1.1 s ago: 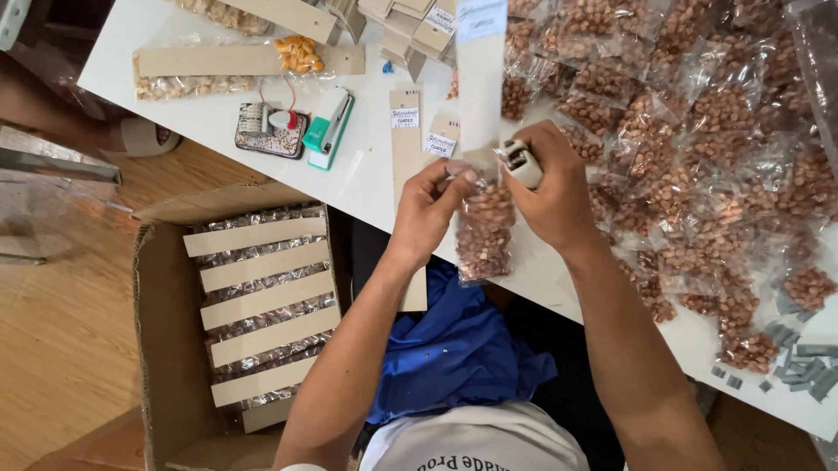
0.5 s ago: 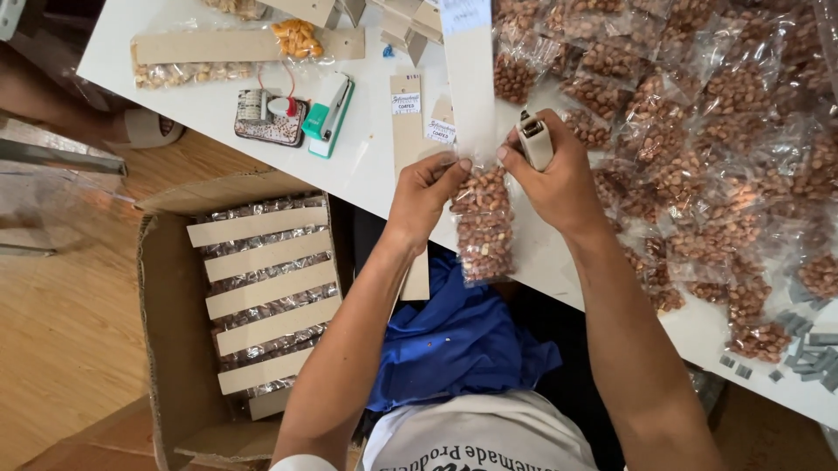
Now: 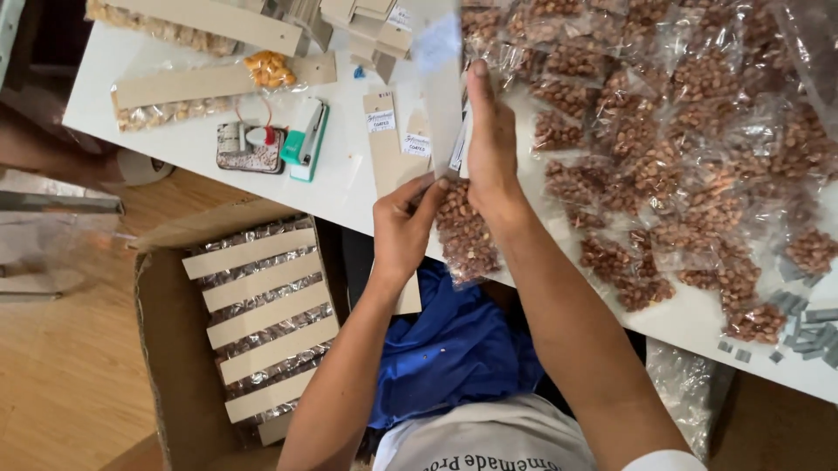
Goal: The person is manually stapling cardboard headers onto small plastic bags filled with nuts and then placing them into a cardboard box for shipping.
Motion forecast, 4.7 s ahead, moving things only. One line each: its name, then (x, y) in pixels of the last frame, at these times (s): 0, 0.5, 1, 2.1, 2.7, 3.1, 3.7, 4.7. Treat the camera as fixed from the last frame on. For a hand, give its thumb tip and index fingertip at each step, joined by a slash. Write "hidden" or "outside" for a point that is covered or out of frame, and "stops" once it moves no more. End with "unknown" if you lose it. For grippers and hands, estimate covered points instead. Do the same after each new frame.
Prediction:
beige metal stapler: (462, 141) (503, 51) (480, 122) (597, 94) (535, 203) (539, 134) (546, 137) (544, 240)
labelled cardboard strip with nut bags attached: (453, 154) (415, 151) (441, 141) (466, 171) (488, 164) (512, 182) (528, 194) (458, 174)
small clear bag of nuts: (474, 86) (472, 82) (445, 184) (474, 191) hidden hidden hidden hidden
small clear bag of nuts: hidden hidden hidden (581, 84) (486, 179) (501, 190) (518, 205) (457, 164)
left hand: (443, 184)/(451, 174) (416, 172)/(418, 181) (411, 147)/(444, 153) (450, 161)/(448, 154) (476, 162)/(486, 175) (494, 194)/(493, 194) (520, 202)/(526, 185) (430, 150)/(441, 155)
right hand: (477, 72)/(443, 77) (485, 63)/(501, 47) (460, 145)/(475, 121) (590, 98)/(600, 83) (506, 172)/(513, 168) (548, 52)/(515, 78) (585, 82)/(539, 105) (514, 255)/(513, 242)

